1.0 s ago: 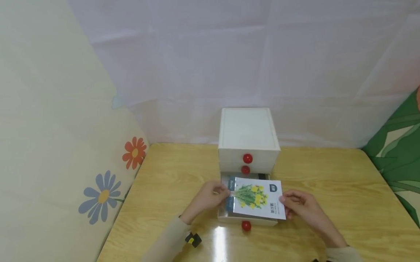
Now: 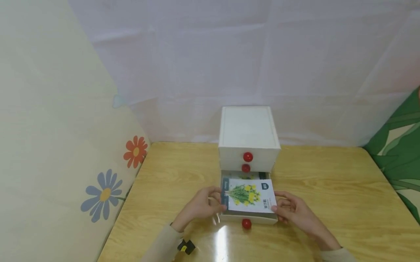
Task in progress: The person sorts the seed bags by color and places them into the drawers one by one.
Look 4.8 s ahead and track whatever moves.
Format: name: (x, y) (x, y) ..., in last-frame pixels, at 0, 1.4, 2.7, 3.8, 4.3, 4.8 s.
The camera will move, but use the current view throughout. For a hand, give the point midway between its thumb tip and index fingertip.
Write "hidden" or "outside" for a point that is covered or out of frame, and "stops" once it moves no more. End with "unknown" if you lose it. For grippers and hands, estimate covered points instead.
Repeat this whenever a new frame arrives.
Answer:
left hand: (226, 202) (224, 209) (222, 203) (220, 145) (229, 142) (230, 143)
right hand: (275, 202) (277, 216) (277, 234) (247, 232) stops

